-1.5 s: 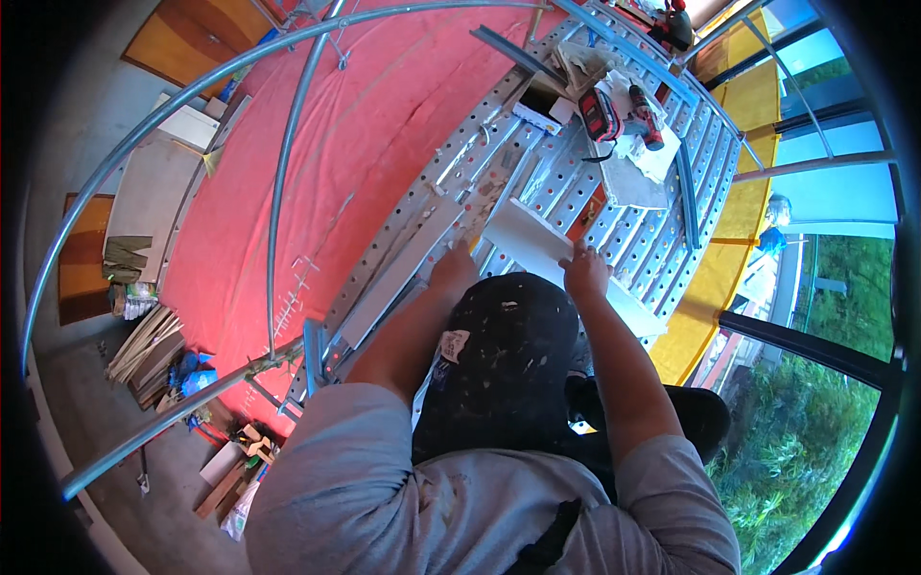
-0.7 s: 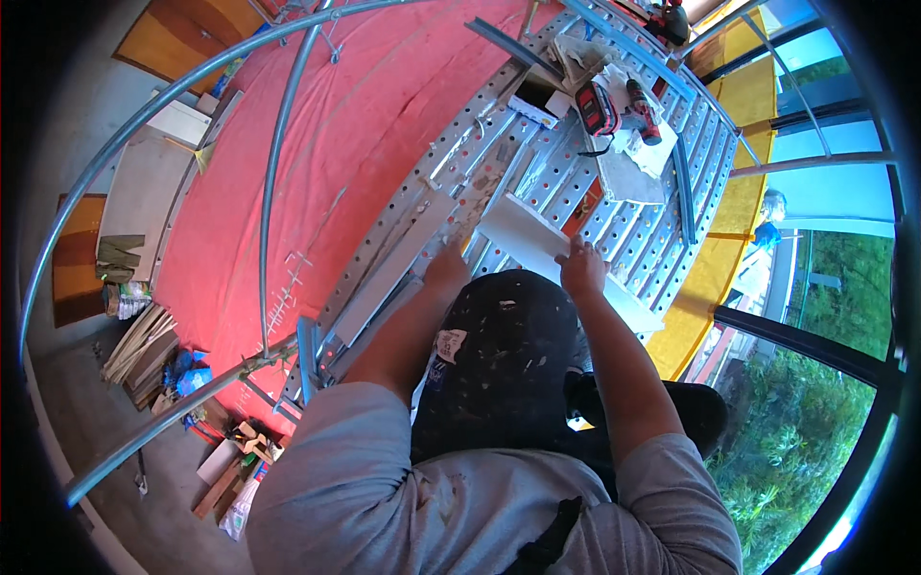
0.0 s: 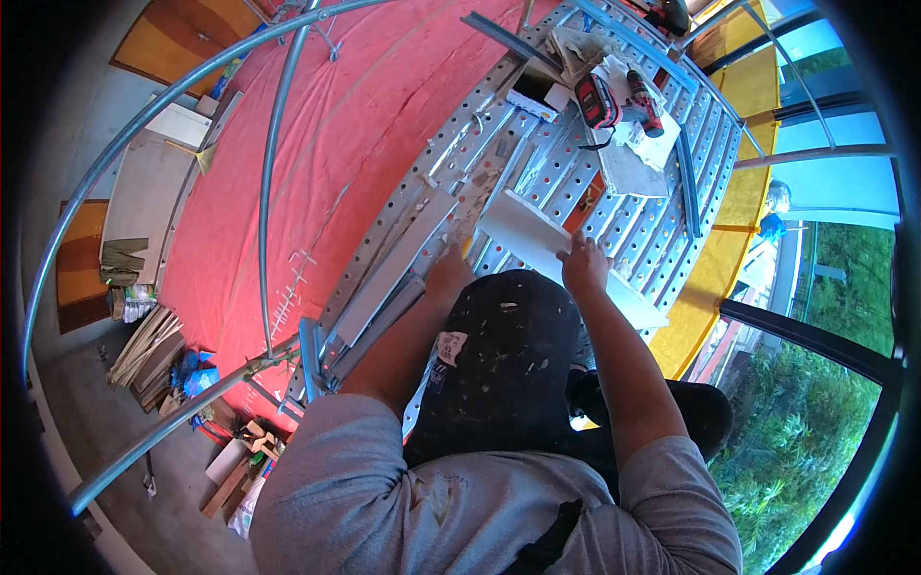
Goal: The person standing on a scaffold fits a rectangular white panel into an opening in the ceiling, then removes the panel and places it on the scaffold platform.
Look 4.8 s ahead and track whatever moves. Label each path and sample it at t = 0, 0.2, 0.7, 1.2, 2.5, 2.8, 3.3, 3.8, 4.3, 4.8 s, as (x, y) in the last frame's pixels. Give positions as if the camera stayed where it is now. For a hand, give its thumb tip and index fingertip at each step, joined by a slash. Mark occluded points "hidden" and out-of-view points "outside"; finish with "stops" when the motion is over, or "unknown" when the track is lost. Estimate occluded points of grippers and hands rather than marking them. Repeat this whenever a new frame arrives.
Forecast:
yellow utility knife: (465, 246) (462, 239) (463, 242) (444, 245) (444, 256) (453, 238) (461, 235) (449, 241) (457, 232) (457, 242)
left hand: (465, 256)/(454, 245) (459, 250)/(453, 240) (460, 253)/(451, 238) (448, 251)/(437, 244) (449, 265)/(439, 257) (455, 248)/(443, 238) (463, 246)/(451, 237) (452, 251)/(441, 242) (460, 241)/(448, 236) (455, 253)/(445, 243)

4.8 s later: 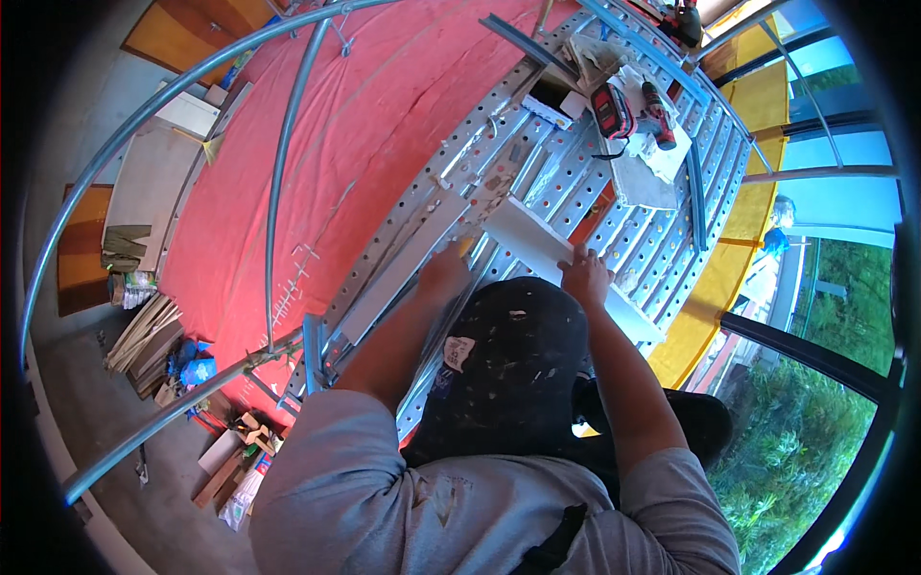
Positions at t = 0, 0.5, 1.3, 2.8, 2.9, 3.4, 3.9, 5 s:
yellow utility knife: (465, 246) (469, 241) (465, 241) (472, 238) (471, 237) (463, 247) (436, 262) hidden
left hand: (462, 257)/(453, 246) (469, 254)/(457, 243) (467, 252)/(454, 243) (469, 255)/(461, 241) (467, 253)/(460, 239) (465, 258)/(455, 250) (444, 266)/(428, 261) (392, 306)/(385, 299)
right hand: (563, 261)/(575, 253) (563, 260)/(574, 252) (559, 260)/(571, 251) (561, 260)/(573, 250) (562, 260)/(573, 250) (562, 260)/(573, 253) (555, 260)/(568, 252) (558, 238)/(570, 225)

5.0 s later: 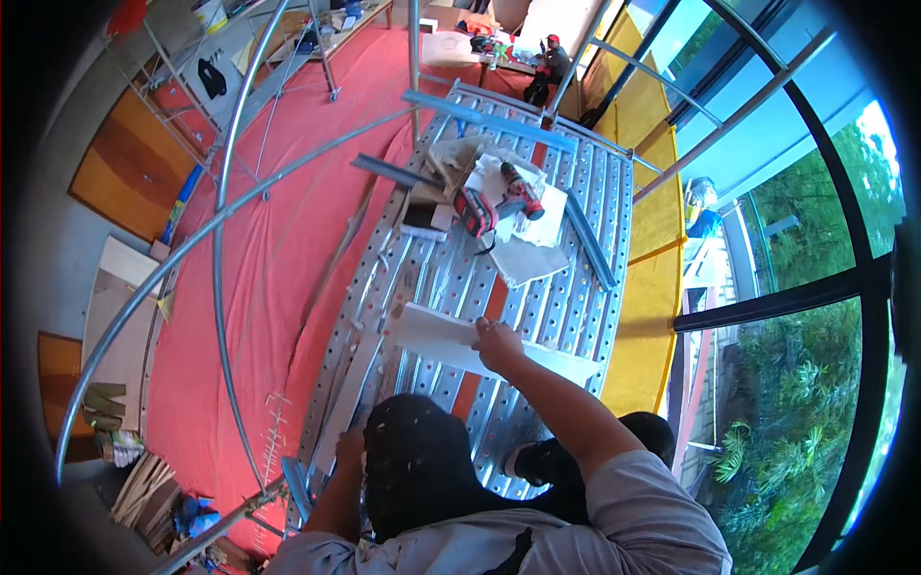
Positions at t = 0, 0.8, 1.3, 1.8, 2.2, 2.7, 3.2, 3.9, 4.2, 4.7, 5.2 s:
rectangular white panel: (492, 349) (618, 283) (749, 380) (822, 272) (852, 167) hidden hidden hidden hidden hidden hidden
yellow utility knife: hidden (490, 247) (433, 289) (463, 122) hidden hidden hidden hidden hidden hidden hidden
left hand: (372, 428)/(366, 424) (517, 252)/(501, 240) (491, 291)/(493, 309) (513, 156)/(487, 118) (822, 80)/(758, 16) unknown
right hand: (483, 341)/(491, 326) (646, 297)/(663, 278) (782, 390)/(787, 354) (848, 286)/(845, 274) (842, 177)/(833, 169) unknown

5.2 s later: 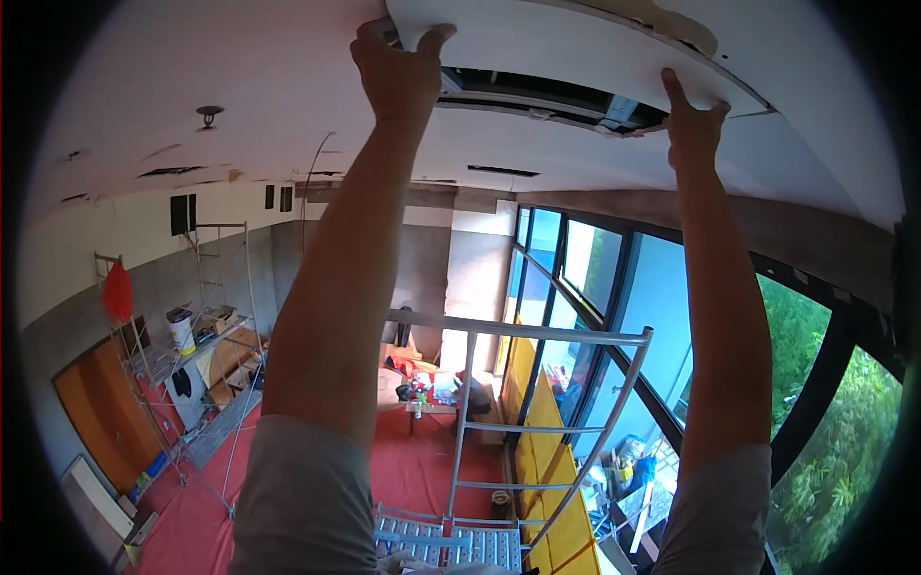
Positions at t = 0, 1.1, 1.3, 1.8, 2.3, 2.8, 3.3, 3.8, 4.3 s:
rectangular white panel: (578, 50) (587, 46) (587, 40) (578, 38) (581, 37) (614, 33) (568, 45) (587, 42) (573, 56)
yellow utility knife: (386, 34) (412, 62) hidden hidden hidden (432, 43) (396, 59) (411, 53) hidden
left hand: (449, 27)/(388, 20) (424, 46)/(415, 50) (419, 41)/(417, 45) (422, 37)/(419, 44) (427, 42)/(420, 48) (465, 33)/(440, 35) (435, 41)/(402, 47) (435, 40)/(413, 44) (431, 61)/(409, 51)
right hand: (658, 70)/(714, 100) (670, 70)/(717, 100) (674, 69)/(716, 94) (671, 68)/(716, 92) (670, 67)/(718, 95) (704, 82)/(753, 95) (668, 72)/(736, 105) (677, 77)/(743, 101) (670, 86)/(727, 112)

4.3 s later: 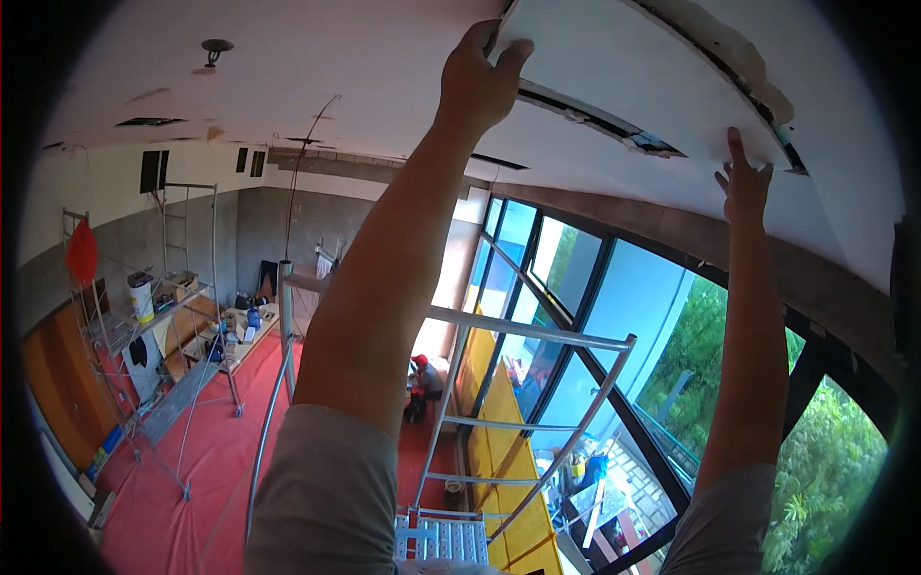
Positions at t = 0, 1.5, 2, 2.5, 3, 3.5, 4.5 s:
rectangular white panel: (655, 79) outside outside outside outside outside outside
left hand: (527, 41)/(497, 22) outside outside outside unknown
right hand: (726, 129)/(759, 160) outside outside outside outside outside outside

